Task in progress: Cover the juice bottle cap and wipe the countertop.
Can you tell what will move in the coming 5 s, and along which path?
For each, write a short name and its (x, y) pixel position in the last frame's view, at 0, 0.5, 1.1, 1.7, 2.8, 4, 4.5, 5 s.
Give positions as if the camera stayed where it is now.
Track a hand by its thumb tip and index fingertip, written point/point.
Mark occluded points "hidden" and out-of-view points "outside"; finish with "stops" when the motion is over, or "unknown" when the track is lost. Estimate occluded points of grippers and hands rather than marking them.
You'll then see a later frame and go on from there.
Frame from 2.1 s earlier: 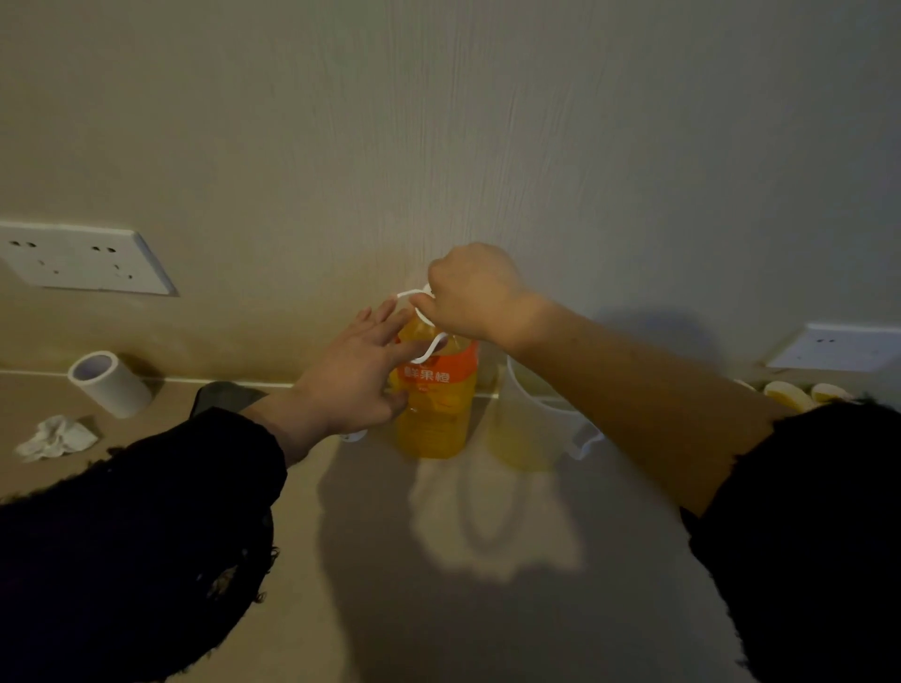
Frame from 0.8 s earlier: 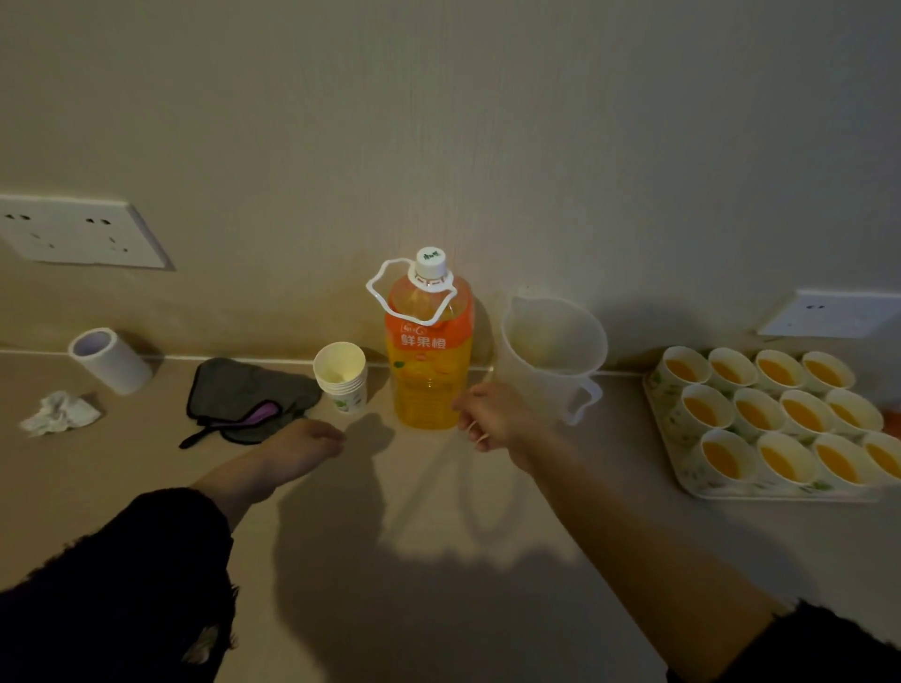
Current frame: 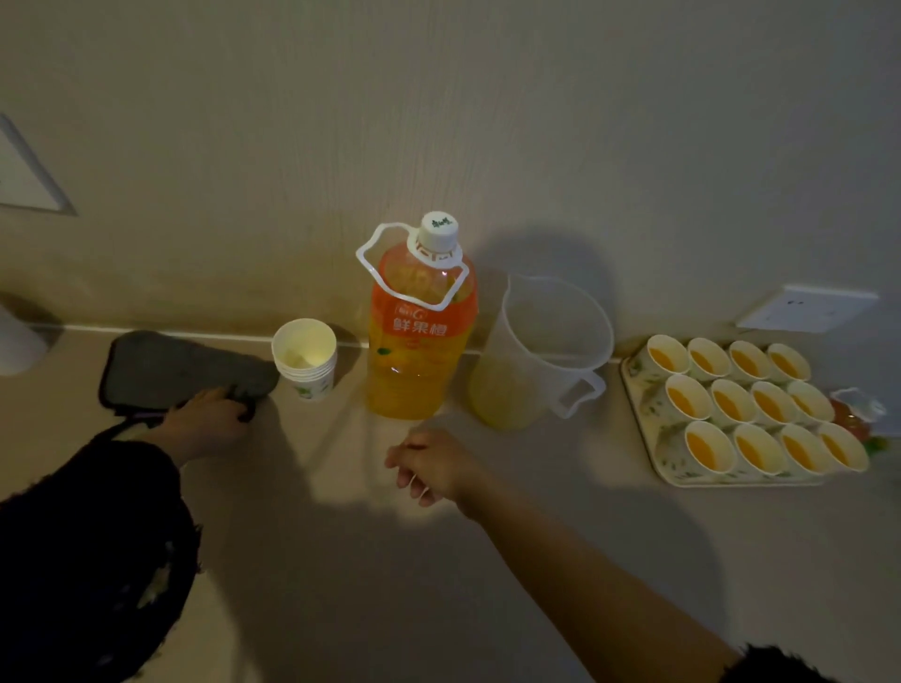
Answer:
gray and purple cloth: (183, 375) hidden hidden (681, 633) (702, 521) (643, 443) (710, 465) (714, 508)
translucent plastic pitcher: (538, 353) (538, 353) (538, 353) (538, 353) (548, 350) (563, 345) (570, 352) (552, 371)
left hand: (246, 416)/(247, 413) (337, 444)/(341, 440) (441, 507)/(446, 466) (529, 436)/(535, 436) (550, 394)/(562, 409) (534, 395)/(545, 416) (547, 405)/(556, 424) (526, 403)/(541, 422)
right hand: (387, 452)/(387, 466) (316, 461)/(319, 438) (530, 443)/(522, 445) (521, 561)/(492, 521) (555, 485)/(581, 458) (486, 413)/(496, 368) (481, 453)/(467, 413) (566, 455)/(566, 436)

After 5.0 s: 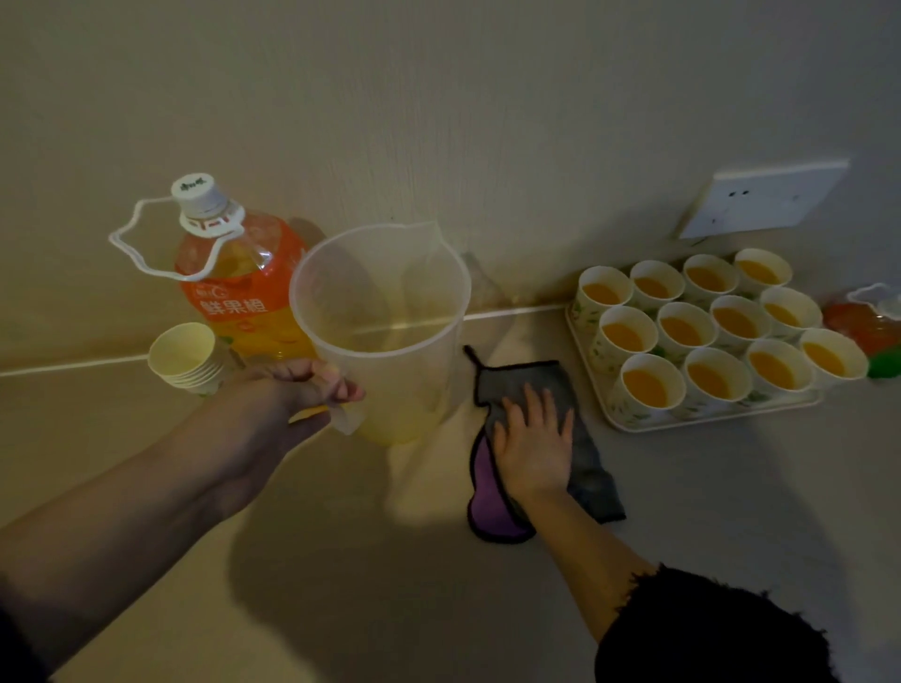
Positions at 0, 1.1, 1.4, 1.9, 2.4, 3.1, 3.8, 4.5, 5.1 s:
gray and purple cloth: (538, 453) (461, 445) (492, 402) (472, 434) (451, 479) (556, 426) (528, 414) (537, 415) (528, 422)
translucent plastic pitcher: (386, 328) (389, 300) (402, 269) (396, 293) (424, 329) (389, 306) (410, 317) (431, 294) (428, 297)
left hand: (339, 369)/(347, 387) (350, 340)/(366, 365) (360, 307)/(373, 334) (333, 329)/(326, 373) (354, 358)/(329, 386) (344, 339)/(349, 371) (384, 353)/(386, 369) (393, 316)/(406, 338) (367, 323)/(381, 326)
right hand: (497, 418)/(507, 398) (446, 384)/(436, 376) (521, 377)/(495, 367) (502, 330)/(469, 330) (470, 402)/(443, 420) (489, 385)/(520, 388) (505, 380)/(521, 351) (513, 380)/(544, 358) (499, 391)/(516, 366)

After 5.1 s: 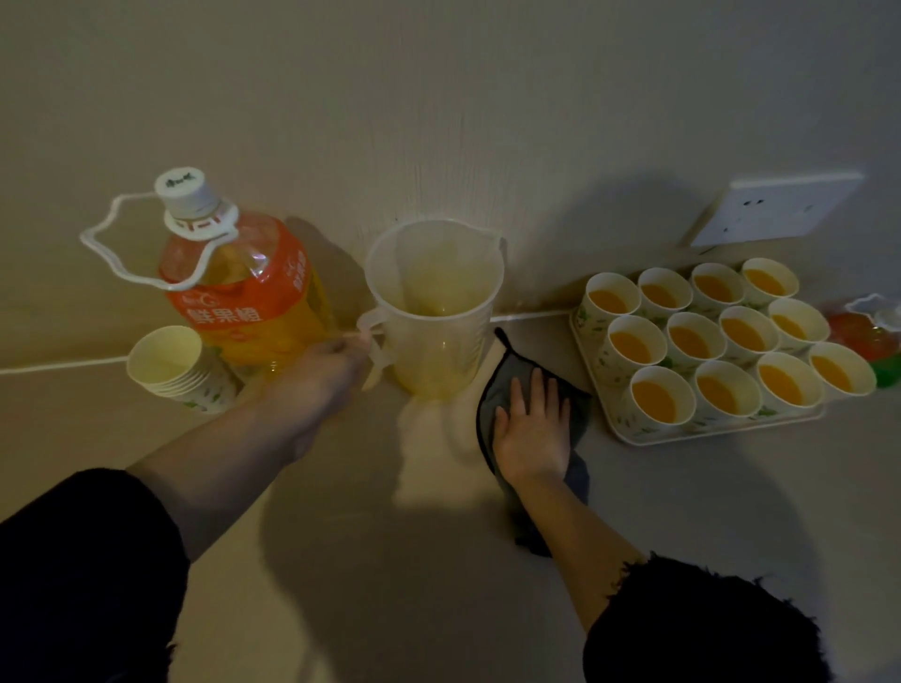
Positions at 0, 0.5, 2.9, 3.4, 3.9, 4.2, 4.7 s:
orange juice bottle: (248, 289) (248, 289) hidden hidden (124, 372) (224, 354) (262, 289)
gray and purple cloth: (532, 434) (439, 505) (325, 420) (339, 439) (376, 468) (395, 494) (408, 486)
left hand: (370, 333)/(384, 336) (203, 382)/(235, 407) unknown
right hand: (503, 402)/(519, 374) (389, 468)/(417, 424) (278, 413)/(272, 379) (271, 434)/(272, 393) (312, 443)/(329, 389) (350, 482)/(338, 439) (411, 509)/(352, 487)

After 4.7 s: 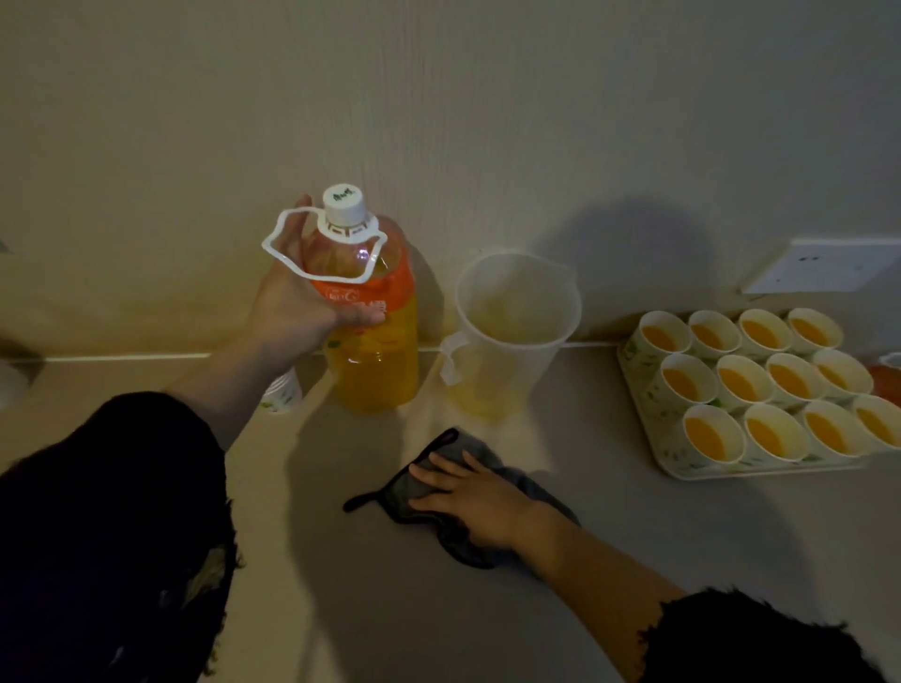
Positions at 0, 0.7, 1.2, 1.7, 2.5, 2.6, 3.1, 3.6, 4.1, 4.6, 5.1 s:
gray and purple cloth: (462, 500) (393, 492) (394, 490) (339, 481) (298, 416) (294, 433) (278, 446) (244, 499) (317, 535) (350, 495) (326, 537)
stack of empty paper cups: (282, 393) (271, 375) (265, 363) (193, 347) (137, 340) (143, 339) (178, 359) (180, 367) (266, 386) (280, 354) (280, 356)
left hand: (387, 314)/(324, 211) (334, 347)/(243, 251) (302, 391)/(236, 325) (232, 367)/(150, 317) (186, 361)/(90, 302) (190, 361)/(93, 299) (213, 386)/(134, 316) (222, 391)/(142, 323) (291, 406)/(265, 368) (309, 380)/(242, 331) (196, 438)/(132, 406)
right hand: (463, 522)/(408, 496) (377, 513)/(340, 476) (379, 514)/(340, 475) (312, 496)/(287, 456) (245, 411)/(255, 367) (240, 440)/(249, 394) (250, 437)/(244, 399) (217, 521)/(201, 489) (293, 554)/(284, 515) (318, 498)/(333, 450) (285, 525)/(315, 477)

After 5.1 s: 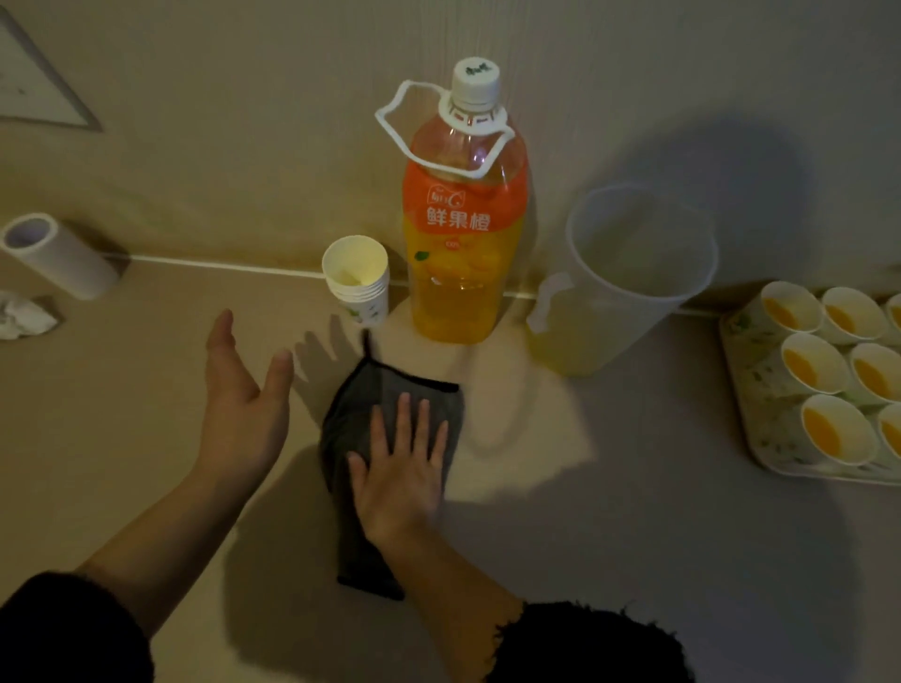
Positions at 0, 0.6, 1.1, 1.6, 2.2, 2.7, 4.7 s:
gray and purple cloth: (389, 465) (452, 555) (515, 578) (371, 560) (604, 480) (671, 429) (322, 568)
left hand: (280, 345)/(220, 304) (297, 501)/(315, 470) (232, 509)/(278, 531) (212, 478)/(254, 496) (417, 436)/(456, 445) (514, 400)/(537, 398) (176, 527)/(190, 559)
right hand: (351, 446)/(381, 405) (425, 558)/(446, 512) (479, 550)/(515, 511) (305, 556)/(326, 497) (567, 443)/(567, 421) (636, 399)/(641, 370) (320, 502)/(307, 487)

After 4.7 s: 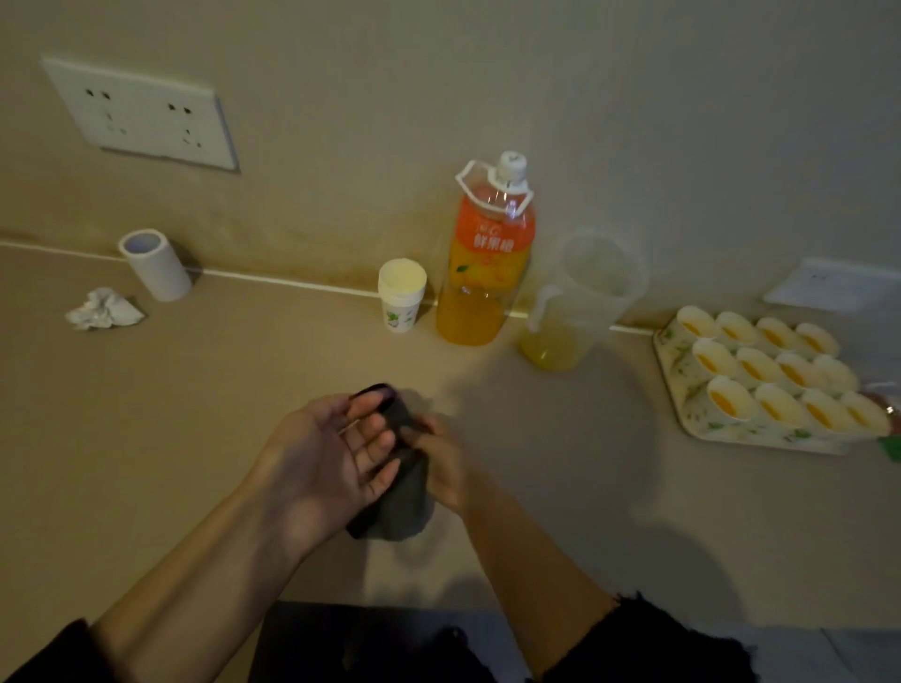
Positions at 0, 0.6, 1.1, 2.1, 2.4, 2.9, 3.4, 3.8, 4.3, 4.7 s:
gray and purple cloth: (397, 482) (495, 397) (503, 370) (470, 407) (489, 407) (501, 392) (485, 383) (493, 353) (508, 351) (486, 318)
left hand: (357, 399)/(384, 401) (490, 367)/(504, 381) (481, 345)/(483, 350) (405, 348)/(402, 330) (497, 401)/(460, 343) (518, 303)/(509, 311) (471, 271)/(483, 277) (407, 296)/(426, 293) (435, 339)/(430, 316) (444, 262)/(422, 280)
right hand: (395, 435)/(386, 423) (520, 360)/(498, 348) (534, 350)/(518, 341) (570, 357)/(559, 343) (533, 339)/(506, 315) (555, 324)/(533, 353) (511, 350)/(491, 344) (540, 313)/(543, 330) (584, 310)/(583, 286) (585, 275)/(590, 276)

